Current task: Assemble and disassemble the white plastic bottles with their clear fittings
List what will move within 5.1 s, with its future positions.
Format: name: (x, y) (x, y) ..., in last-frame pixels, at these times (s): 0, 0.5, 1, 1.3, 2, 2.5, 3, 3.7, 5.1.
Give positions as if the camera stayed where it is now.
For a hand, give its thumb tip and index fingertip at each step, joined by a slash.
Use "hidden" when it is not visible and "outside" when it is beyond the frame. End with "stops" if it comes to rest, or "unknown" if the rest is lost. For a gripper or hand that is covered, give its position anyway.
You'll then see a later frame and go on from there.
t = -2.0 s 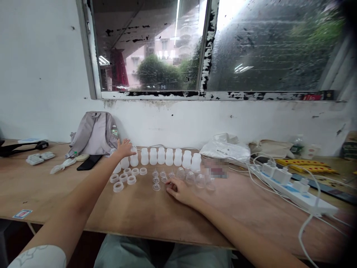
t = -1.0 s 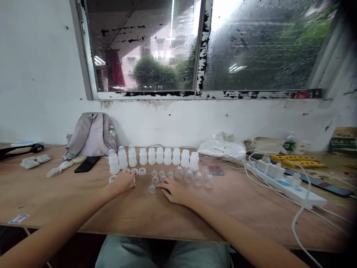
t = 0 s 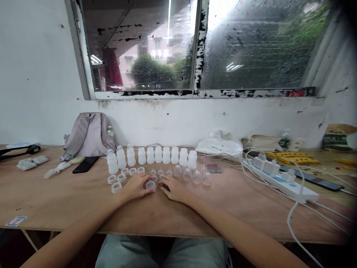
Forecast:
white plastic bottle: (142, 156) (142, 156) (142, 156) (142, 156) (142, 156) (142, 157) (147, 155) (162, 173) (165, 177)
white screw ring: (151, 185) (158, 177) (169, 175) (170, 175) (171, 176) (172, 173) (166, 170) (169, 169) (172, 175)
clear bottle nipple: (151, 185) (158, 176) (172, 172) (172, 174) (173, 175) (172, 172) (167, 168) (172, 168) (176, 174)
left hand: (155, 191)/(153, 181) (158, 168)/(157, 174) (170, 180)/(172, 174) (169, 184)/(171, 174) (171, 181)/(171, 177) (145, 157)/(143, 150) (150, 156)/(147, 150) (166, 177)/(165, 163) (171, 184)/(171, 169)
right hand: (163, 188)/(159, 185) (164, 181)/(161, 173) (175, 172)/(173, 171) (175, 173)/(174, 173) (175, 175)/(172, 172) (175, 175)/(168, 169) (171, 171)/(167, 164) (173, 169)/(172, 165) (187, 164)/(188, 163)

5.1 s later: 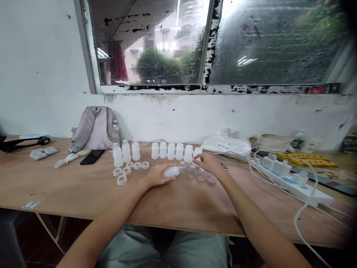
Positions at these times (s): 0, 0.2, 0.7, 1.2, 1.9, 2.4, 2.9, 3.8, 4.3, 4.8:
white plastic bottle: (170, 172) (170, 172) (170, 173) (169, 170) (169, 169) (170, 169) (171, 172) (151, 144) (144, 152) (143, 151)
white screw ring: (177, 170) (177, 170) (175, 172) (176, 169) (176, 165) (177, 166) (172, 164) (148, 137) (146, 141) (143, 145)
clear bottle nipple: (181, 170) (181, 170) (181, 168) (181, 167) (180, 163) (179, 165) (173, 159) hidden hidden hidden
clear dome cap: (183, 167) (183, 167) (187, 168) (192, 169) (182, 163) (180, 164) (173, 159) (147, 133) (145, 137) (143, 142)
left hand: (175, 179)/(176, 165) (175, 179)/(175, 166) (174, 180)/(174, 168) (175, 176)/(172, 165) (175, 174)/(170, 165) (175, 174)/(170, 166) (172, 176)/(172, 164) (153, 135)/(149, 131) (149, 143)/(146, 140) (151, 159)/(148, 156)
right hand: (192, 161)/(193, 160) (189, 166)/(189, 161) (174, 171)/(174, 170) (190, 167)/(194, 164) (182, 162)/(179, 160) (180, 164)/(177, 162) (178, 162)/(175, 154) (178, 164)/(175, 163) (175, 167)/(172, 165) (175, 172)/(176, 170)

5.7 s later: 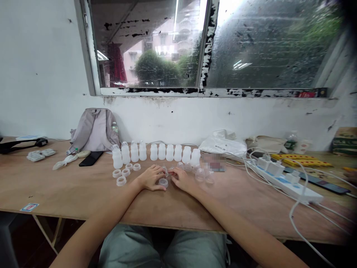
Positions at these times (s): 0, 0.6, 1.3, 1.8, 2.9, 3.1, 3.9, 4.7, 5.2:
white plastic bottle: (154, 152) (154, 152) (154, 152) (155, 152) (169, 169) (169, 170) (170, 173) stops
white screw ring: (163, 182) (167, 172) (172, 173) (174, 169) (174, 167) (175, 168) (175, 172) stops
clear bottle nipple: (164, 180) (168, 171) (174, 173) (174, 167) (177, 166) hidden hidden hidden hidden
left hand: (166, 191)/(166, 179) (164, 168)/(166, 166) (172, 178)/(172, 176) (157, 153)/(155, 146) (172, 172)/(170, 165) (174, 174)/(169, 166) (177, 180)/(171, 171) (177, 184)/(171, 173) (176, 184)/(171, 174)
right hand: (175, 177)/(168, 174) (171, 173)/(171, 172) (175, 174)/(172, 171) (174, 170)/(172, 163) (176, 168)/(177, 161) (178, 167)/(177, 164) (176, 169)/(176, 170) (174, 173)/(174, 173) (172, 176)/(173, 174)

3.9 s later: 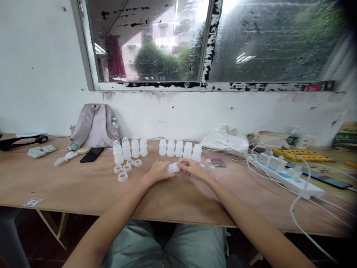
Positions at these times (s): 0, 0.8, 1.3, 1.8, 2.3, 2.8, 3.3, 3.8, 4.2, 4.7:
white screw ring: (177, 167) (176, 170) (177, 169) (176, 171) (178, 171) (178, 166) (171, 160) (173, 160) (176, 159) (176, 160)
clear bottle nipple: hidden hidden hidden hidden hidden (182, 166) (174, 157) (177, 157) stops
clear dome cap: hidden hidden hidden hidden hidden (187, 159) (184, 155) (181, 157) stops
left hand: (178, 176)/(172, 166) (179, 180)/(172, 168) (178, 179)/(172, 169) (176, 176)/(173, 168) (176, 176)/(174, 166) (179, 175)/(173, 165) (171, 168)/(171, 161) (165, 159)/(172, 163) stops
right hand: (178, 164)/(177, 166) (175, 169)/(175, 168) (173, 171)/(174, 169) (174, 168)/(176, 171) (174, 163)/(179, 174) (183, 158)/(183, 154) (186, 152)/(187, 150) (185, 155)/(183, 150) (185, 155)/(183, 151) (183, 156)/(181, 153)

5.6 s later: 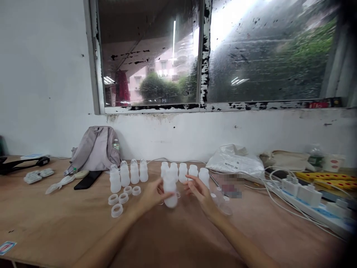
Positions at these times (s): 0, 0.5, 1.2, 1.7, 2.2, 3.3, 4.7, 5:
white plastic bottle: (170, 191) (155, 172) stops
white screw ring: (169, 178) (154, 165) stops
white screw ring: (136, 191) (137, 190) (139, 190) (160, 191) (169, 207) (172, 199) (177, 188) (178, 186)
clear bottle nipple: hidden (169, 199) (169, 199) (170, 206) (169, 205) (173, 196) (177, 186) (179, 184)
clear dome cap: (169, 173) (154, 162) stops
left hand: (176, 199)/(174, 189) (157, 172)/(152, 162) (142, 187)/(139, 184) (167, 194)/(165, 188) (174, 213)/(172, 200) (166, 206)/(173, 198) (167, 170)/(166, 162) (167, 171)/(167, 170)
right hand: (190, 182)/(185, 176) (181, 195)/(178, 192) (176, 200)/(174, 198) (173, 209)/(170, 206) (179, 203)/(170, 199) (176, 198)/(175, 195) (179, 190)/(176, 179) (180, 187)/(178, 179)

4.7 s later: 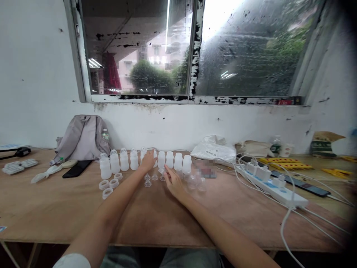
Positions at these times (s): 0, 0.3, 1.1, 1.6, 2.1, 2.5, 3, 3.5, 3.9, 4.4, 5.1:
white plastic bottle: (154, 158) (152, 161) (153, 180) (152, 182) (152, 182) (152, 183) (153, 184) (155, 186) (155, 187) (154, 186) (156, 179)
white screw ring: (163, 171) (164, 170) (160, 174) (161, 176) (161, 176) (161, 176) (162, 178) (163, 181) (163, 182) (163, 182) (163, 175)
left hand: (156, 157)/(155, 151) (155, 158)/(156, 157) (162, 183)/(158, 173) (160, 184)/(158, 173) (160, 185)/(158, 174) (160, 184)/(159, 174) (161, 186)/(160, 174) (163, 192)/(161, 176) (163, 194)/(161, 178) (163, 193)/(160, 175) (164, 184)/(159, 174)
right hand: (165, 173)/(163, 164) (166, 170)/(165, 164) (163, 174)/(164, 169) (164, 173)/(164, 169) (165, 171)/(166, 172) (165, 171)/(166, 171) (165, 170)/(170, 177) (163, 173)/(168, 185) (163, 174)/(169, 186) (161, 181)/(161, 181) (174, 171)/(179, 165)

